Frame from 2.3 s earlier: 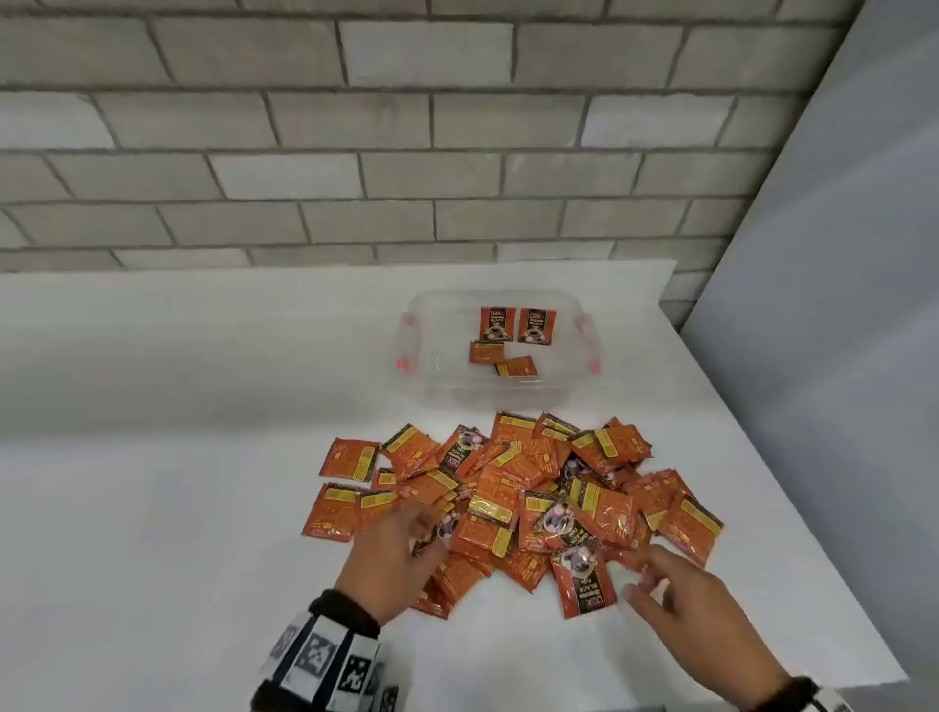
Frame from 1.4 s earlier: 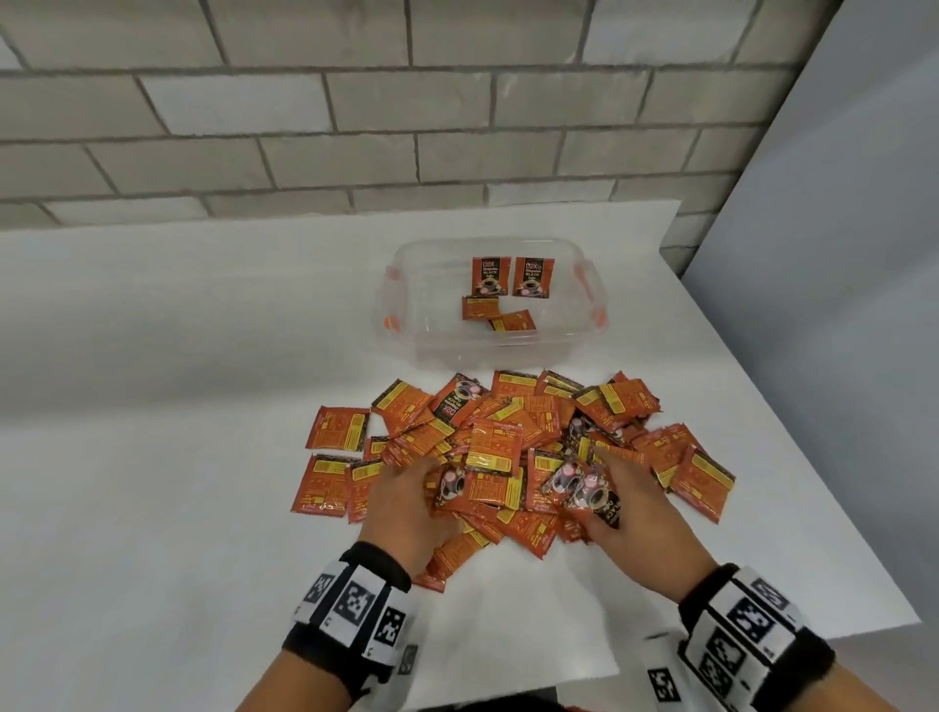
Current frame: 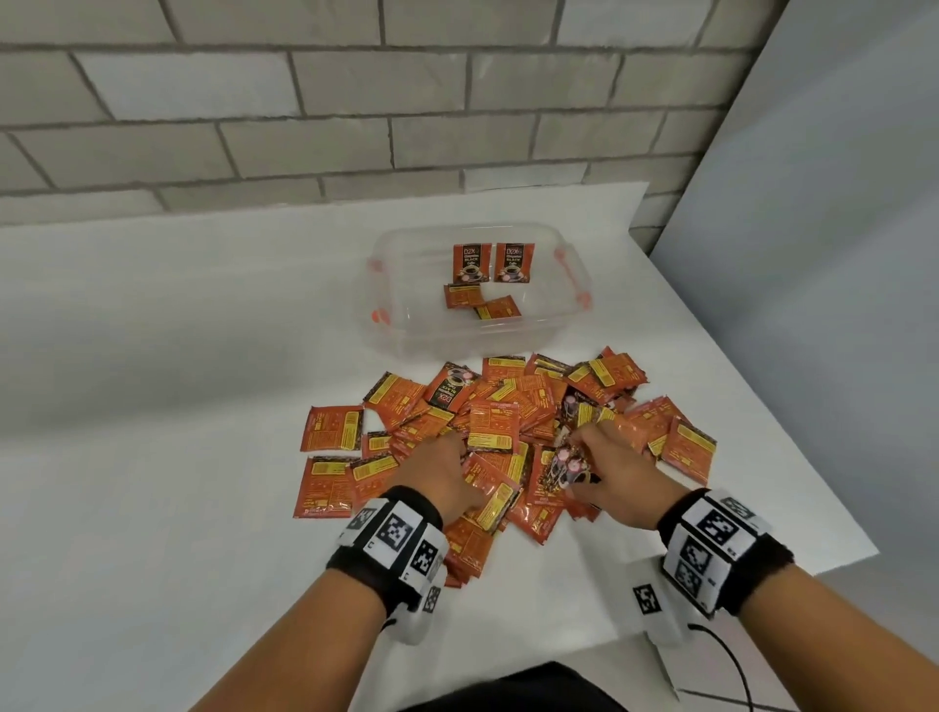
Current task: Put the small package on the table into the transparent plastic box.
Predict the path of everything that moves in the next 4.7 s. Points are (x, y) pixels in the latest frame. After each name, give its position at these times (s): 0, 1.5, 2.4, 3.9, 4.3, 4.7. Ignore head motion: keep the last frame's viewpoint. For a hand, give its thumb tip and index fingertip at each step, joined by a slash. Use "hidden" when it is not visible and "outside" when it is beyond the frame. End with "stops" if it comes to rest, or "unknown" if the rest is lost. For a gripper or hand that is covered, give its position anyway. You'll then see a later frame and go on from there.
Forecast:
bunch of orange sachets: (569, 467) (641, 455) (645, 455) (491, 301) stops
bunch of orange sachets: (481, 458) (507, 404) (526, 395) (446, 295) (428, 314) (428, 314)
left hand: (488, 496)/(463, 449) (517, 412)/(505, 378) (531, 405)/(510, 358) (455, 304)/(432, 295) (383, 301)/(384, 306) (435, 391)/(434, 358)
right hand: (562, 487)/(566, 442) (618, 468)/(635, 437) (623, 464)/(635, 434) (490, 289)/(495, 294) (536, 292)/(532, 286) (511, 383)/(503, 369)

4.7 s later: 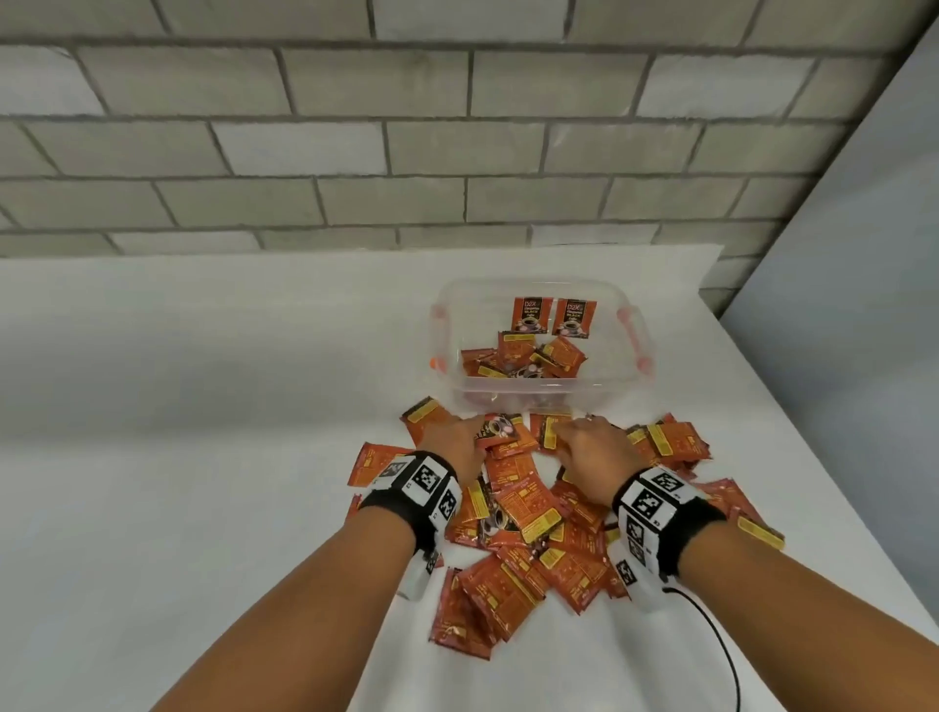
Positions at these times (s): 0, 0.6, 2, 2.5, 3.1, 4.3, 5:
bunch of orange sachets: (496, 430) (512, 449) (383, 429) (454, 421) (442, 426) (408, 445) (482, 335)
bunch of orange sachets: (550, 432) (553, 439) (538, 470) (507, 457) (505, 452) (469, 441) (556, 325)
left hand: (483, 443)/(485, 409) (504, 479)/(494, 425) (407, 449)/(392, 425) (476, 443)/(441, 420) (456, 441)/(427, 413) (408, 454)/(409, 451) (484, 338)/(478, 322)
right hand: (560, 445)/(554, 428) (549, 471)/(562, 421) (515, 465)/(555, 429) (499, 471)/(535, 461) (508, 469)/(542, 430) (456, 467)/(489, 446) (563, 317)/(565, 320)

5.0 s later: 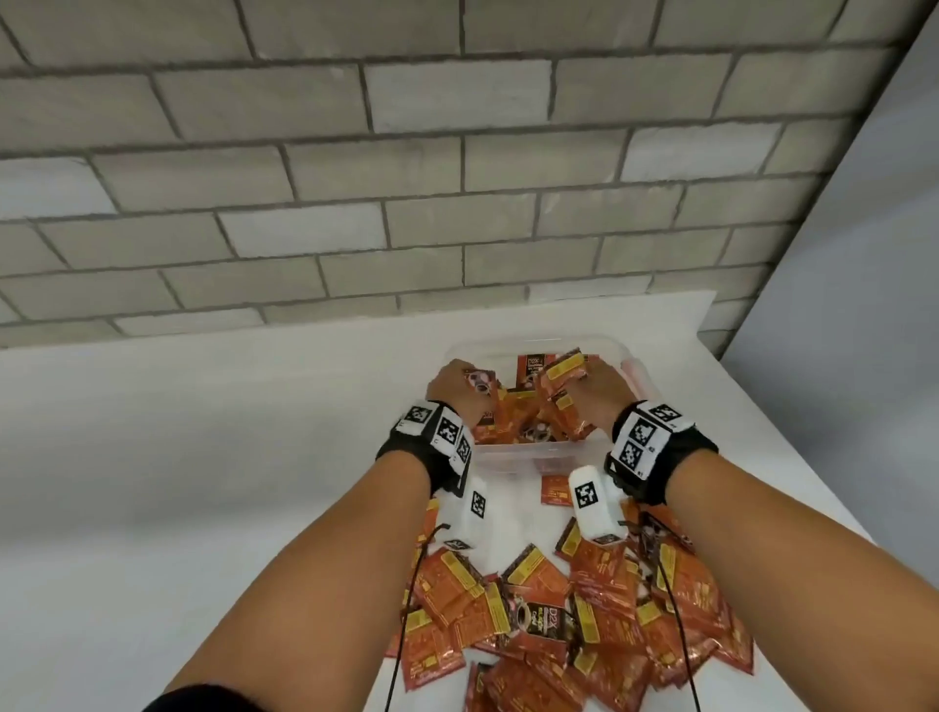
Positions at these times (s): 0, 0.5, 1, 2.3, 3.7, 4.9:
bunch of orange sachets: (490, 399) (494, 425) (494, 425) (494, 425) (494, 425) hidden
bunch of orange sachets: (563, 385) (544, 421) (544, 421) (544, 421) (544, 421) hidden
bunch of orange sachets: hidden hidden (389, 593) (381, 619) (399, 562) (493, 423)
bunch of orange sachets: hidden hidden (447, 585) (468, 588) (492, 560) (526, 410)
left hand: (492, 402)/(484, 386) (520, 395)/(479, 358) (396, 543)/(364, 541) (391, 657)/(367, 591) (418, 573)/(394, 542) (420, 502)/(408, 480)
right hand: (569, 377)/(571, 378) (543, 401)/(563, 407) (468, 558)/(486, 544) (465, 620)/(458, 546) (492, 581)/(490, 535) (515, 522)/(520, 511)

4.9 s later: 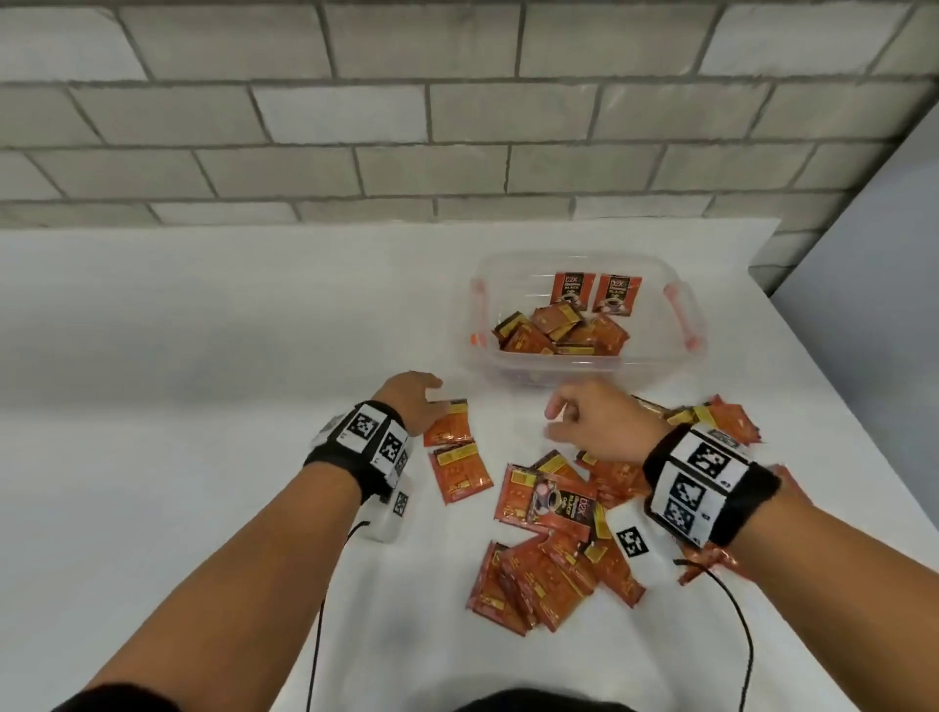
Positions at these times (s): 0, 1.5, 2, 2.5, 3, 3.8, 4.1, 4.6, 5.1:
bunch of orange sachets: (448, 423) (463, 460) (518, 532) (534, 539) (497, 482) (507, 312) (534, 328) stops
bunch of orange sachets: (555, 502) (527, 485) (551, 472) (550, 478) (569, 447) (618, 315) (587, 331) (586, 339) (586, 339)
left hand: (448, 404)/(436, 384) (471, 472)/(451, 434) (533, 597)/(539, 534) (544, 590)/(537, 545) (489, 499)/(484, 475) (518, 292)/(512, 295) (523, 321)/(514, 298) (587, 358)/(587, 362) (634, 448)/(634, 423)
right hand: (541, 427)/(547, 418) (521, 496)/(522, 458) (565, 492)/(538, 431) (559, 500)/(536, 445) (562, 454)/(557, 423) (618, 301)/(634, 285) (590, 327)/(597, 305) (685, 357)/(683, 353) (723, 433)/(731, 424)

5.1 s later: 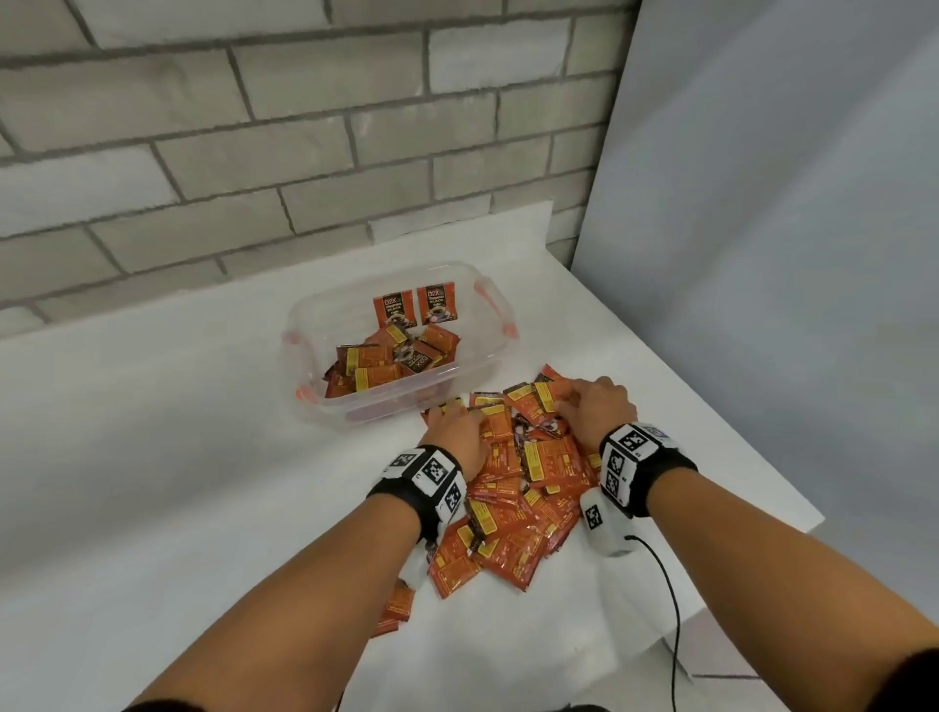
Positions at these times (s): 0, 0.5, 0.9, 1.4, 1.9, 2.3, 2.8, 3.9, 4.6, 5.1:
bunch of orange sachets: (490, 420) (504, 417) (502, 411) (551, 402) (557, 404) (562, 399) (582, 383) (592, 375) (589, 319) (391, 329)
bunch of orange sachets: (552, 393) (578, 390) (600, 437) (557, 459) (559, 466) (558, 471) (661, 444) (657, 473) (634, 393) (434, 329)
left hand: (488, 441)/(483, 417) (511, 451)/(495, 398) (503, 429)/(486, 390) (555, 433)/(528, 398) (551, 439)/(530, 377) (552, 429)/(533, 391) (584, 395)/(568, 358) (579, 390)/(558, 360) (585, 323)/(579, 320) (393, 341)/(389, 341)
right hand: (555, 398)/(561, 388) (568, 403)/(573, 396) (599, 438)/(597, 428) (562, 467)/(562, 427) (559, 482)/(567, 442) (561, 484)/(567, 450) (666, 453)/(651, 421) (658, 480)/(659, 454) (636, 398)/(639, 386) (442, 315)/(448, 318)

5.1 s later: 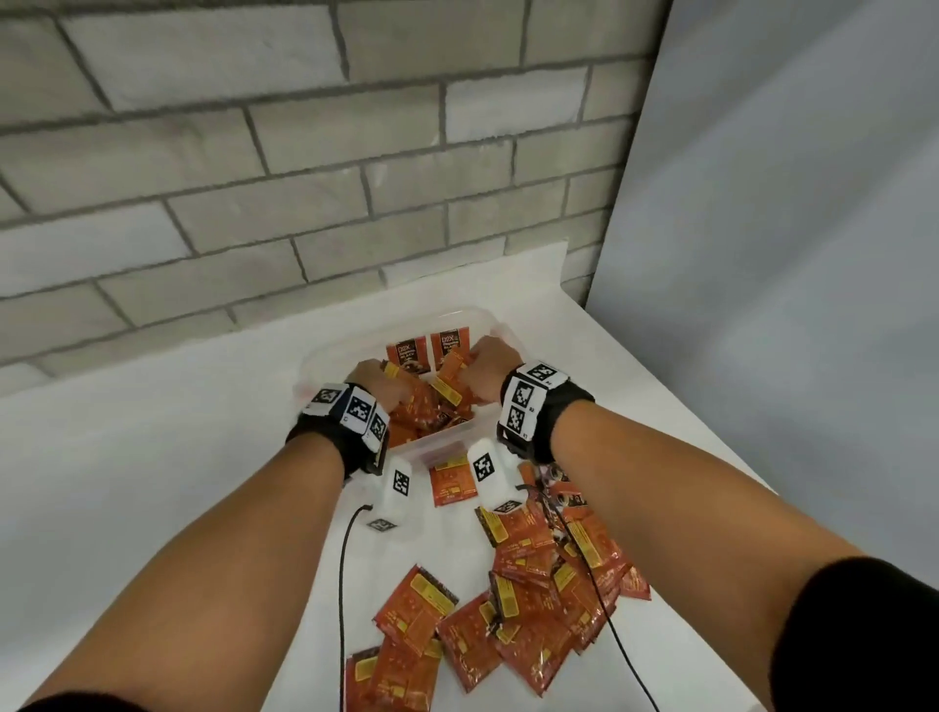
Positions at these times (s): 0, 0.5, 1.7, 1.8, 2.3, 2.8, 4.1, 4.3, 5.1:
bunch of orange sachets: (409, 396) (437, 402) (437, 402) (437, 402) (437, 402) (437, 402) hidden hidden hidden
bunch of orange sachets: (450, 382) (469, 384) (469, 384) (469, 384) (469, 384) (469, 384) hidden hidden hidden
bunch of orange sachets: hidden hidden (574, 448) (573, 444) (576, 442) (584, 434) (408, 359) (387, 384) (366, 416)
bunch of orange sachets: hidden hidden (667, 493) (651, 495) (638, 495) (670, 497) (501, 366) (438, 370) (422, 406)
left hand: (407, 396)/(404, 396) (447, 363)/(438, 361) (570, 469)/(560, 452) (591, 481)/(564, 441) (575, 466)/(553, 431) (590, 461)/(560, 429) (414, 368)/(408, 363) (391, 395)/(389, 407) (517, 447)/(514, 460)
right hand: (459, 367)/(464, 369) (485, 374)/(494, 355) (669, 470)/(669, 474) (649, 475)/(652, 464) (622, 509)/(643, 475) (657, 494)/(679, 481) (491, 374)/(504, 356) (429, 384)/(449, 354) (544, 410)/(548, 411)

